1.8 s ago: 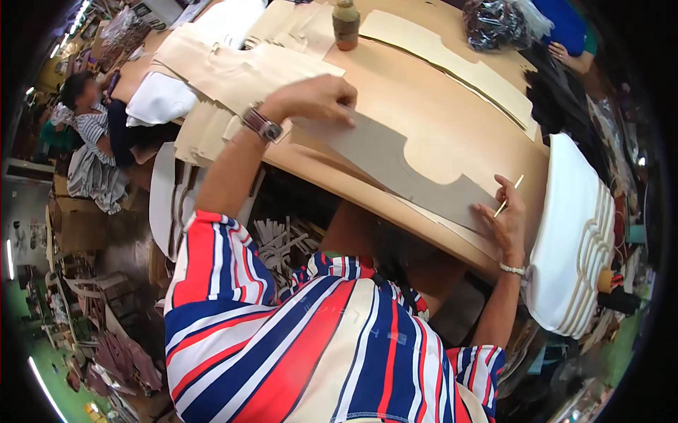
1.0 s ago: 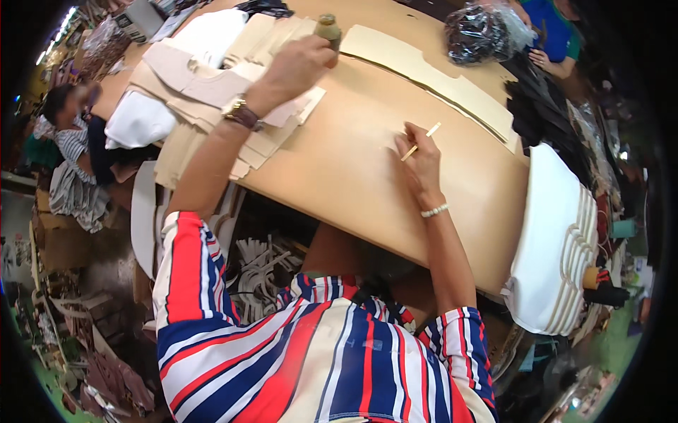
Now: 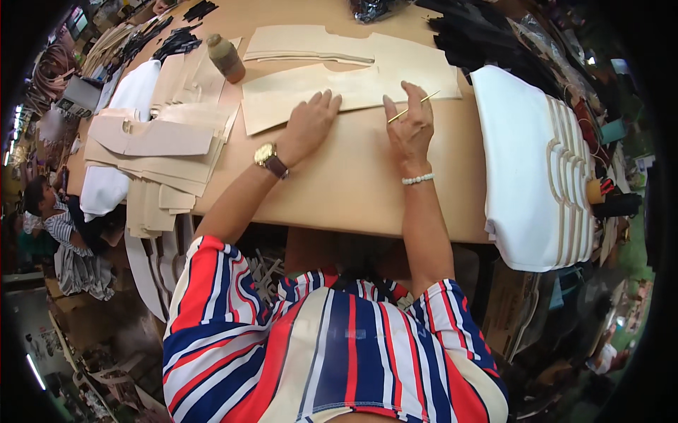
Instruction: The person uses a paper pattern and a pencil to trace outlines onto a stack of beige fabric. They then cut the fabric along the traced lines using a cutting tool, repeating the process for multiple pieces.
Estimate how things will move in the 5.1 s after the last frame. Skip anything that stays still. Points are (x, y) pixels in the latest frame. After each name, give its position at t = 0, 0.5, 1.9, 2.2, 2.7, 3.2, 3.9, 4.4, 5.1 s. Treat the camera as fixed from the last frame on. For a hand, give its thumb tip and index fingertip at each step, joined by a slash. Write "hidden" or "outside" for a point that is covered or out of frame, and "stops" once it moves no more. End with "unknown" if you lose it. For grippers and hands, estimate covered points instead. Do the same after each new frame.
grey cardboard pattern: (138, 141) (138, 141) (161, 148) (277, 185) (323, 201) (330, 194) (333, 194) (336, 194) (333, 200)
thin yellow pencil: (412, 107) (439, 210) (431, 221) (425, 236) (463, 227) (465, 212) (467, 216) (458, 222) (462, 215)
beige notched fabric piece: (350, 88) (345, 202) (338, 199) (279, 202) stops
left hand: (324, 113)/(336, 99) (298, 219)/(321, 194) (224, 150)/(221, 129) (390, 250)/(384, 224) (244, 165)/(211, 149) (239, 149)/(219, 134) (238, 137)/(233, 114) (237, 152)/(241, 134) (243, 163)/(235, 142)
right hand: (388, 99)/(405, 84) (416, 204)/(433, 185) (408, 206)/(423, 187) (405, 215)/(415, 189) (442, 209)/(464, 189) (448, 195)/(473, 179) (445, 205)/(474, 190) (441, 211)/(472, 197) (447, 202)/(473, 187)

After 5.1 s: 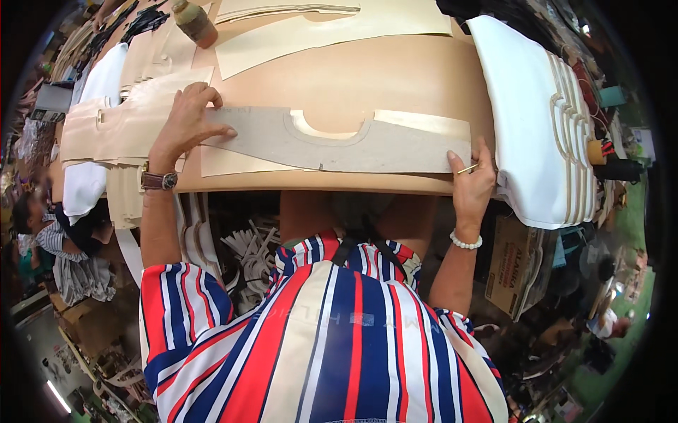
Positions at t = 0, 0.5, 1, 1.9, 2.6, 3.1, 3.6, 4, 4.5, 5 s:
grey cardboard pattern: (328, 154) (343, 153) (363, 151) (347, 136) stops
thin yellow pencil: (468, 168) (474, 155) hidden hidden (480, 141) (481, 140) (478, 142) (477, 143) stops
left hand: (224, 127)/(213, 107) (204, 139)/(199, 131) (179, 150)/(145, 158) (241, 105)/(225, 95) (241, 107)/(225, 98) stops
right hand: (452, 154)/(478, 139) (464, 134)/(483, 123) (480, 140)/(495, 131) (469, 123)/(488, 118) (469, 126)/(485, 119) (470, 123)/(489, 117) (468, 126)/(487, 119) stops

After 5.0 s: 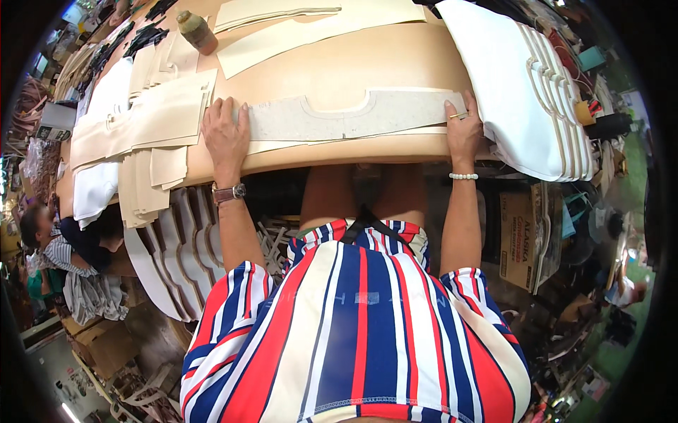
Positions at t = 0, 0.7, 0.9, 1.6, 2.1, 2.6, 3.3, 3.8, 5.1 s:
grey cardboard pattern: (341, 125) (341, 122) (337, 122) (340, 134) (339, 137) (336, 136) (342, 138) (343, 139) (339, 133)
thin yellow pencil: (458, 115) (459, 112) (456, 111) (469, 123) (468, 128) (464, 127) (472, 129) (475, 127) (463, 125)
left hand: (243, 107)/(230, 99) (225, 129)/(214, 123) (224, 130)/(213, 122) (217, 141)/(208, 127) (219, 140)/(208, 129) (216, 142)/(206, 130) (219, 145)/(209, 136) (218, 143)/(209, 135) (229, 140)/(213, 128)

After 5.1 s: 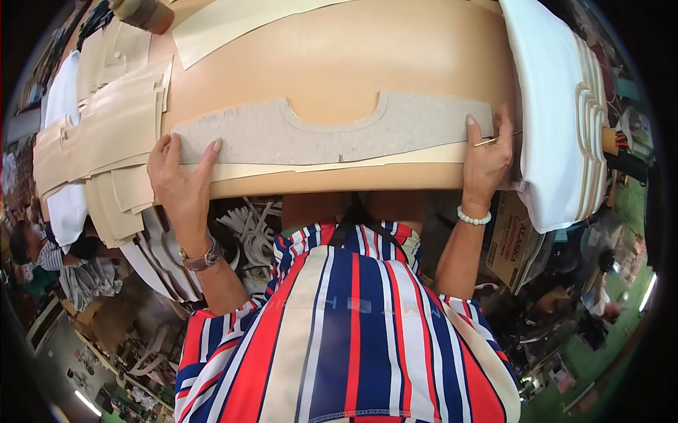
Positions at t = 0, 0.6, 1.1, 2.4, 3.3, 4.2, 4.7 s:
grey cardboard pattern: (338, 143) (294, 124) (347, 126) (358, 129) (325, 130) (338, 139) (362, 135)
thin yellow pencil: (489, 141) (311, 157) (191, 140) (227, 123) (359, 133) (436, 123) (487, 136)
left hand: (198, 146)/(177, 133) (203, 92)/(223, 115) (211, 74)/(233, 102) (212, 73)/(236, 105) (321, 127)/(320, 118) (400, 122)/(405, 114) (431, 115)/(440, 112)
right hand: (472, 118)/(503, 106) (290, 146)/(283, 136) (178, 158)/(180, 151) (213, 146)/(222, 136) (334, 145)/(344, 140) (414, 129)/(422, 126) (488, 127)/(486, 132)

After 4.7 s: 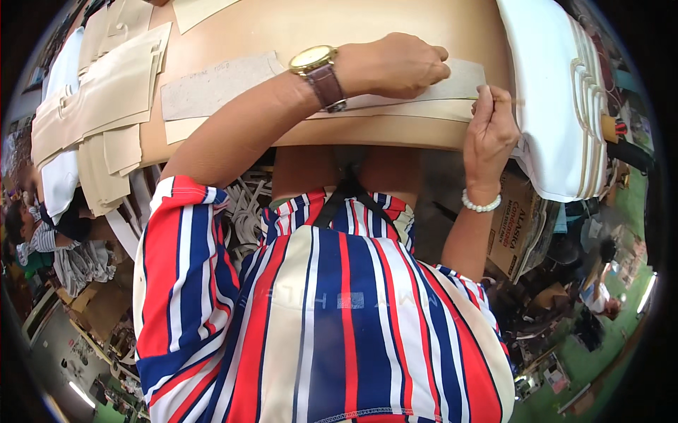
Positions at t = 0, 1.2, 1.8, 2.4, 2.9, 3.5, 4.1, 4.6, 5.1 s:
grey cardboard pattern: (355, 103) (357, 105) (342, 107) (319, 93) (301, 95) (57, 125) stops
thin yellow pencil: (482, 99) (512, 110) (449, 105) (455, 76) (463, 71) (202, 11) outside (434, 12) (467, 125)
beige notched fabric piece: (371, 112) (371, 112) (371, 112) (322, 117) (336, 123) (71, 138) stops
beige notched fabric piece: (199, 10) (199, 10) (199, 10) (199, 10) (199, 10) (199, 10) outside (341, 46) (318, 97)
left hand: (425, 79)/(434, 77) (471, 83)/(455, 80) (445, 85)/(474, 88) (256, 69)/(255, 33) (209, 75)/(190, 66) unknown
right hand: (482, 90)/(481, 95) (498, 96)/(493, 100) (410, 95)/(414, 93) (427, 87)/(444, 51) (422, 70)/(440, 46) (171, 9)/outside outside outside (440, 112)/(462, 93)

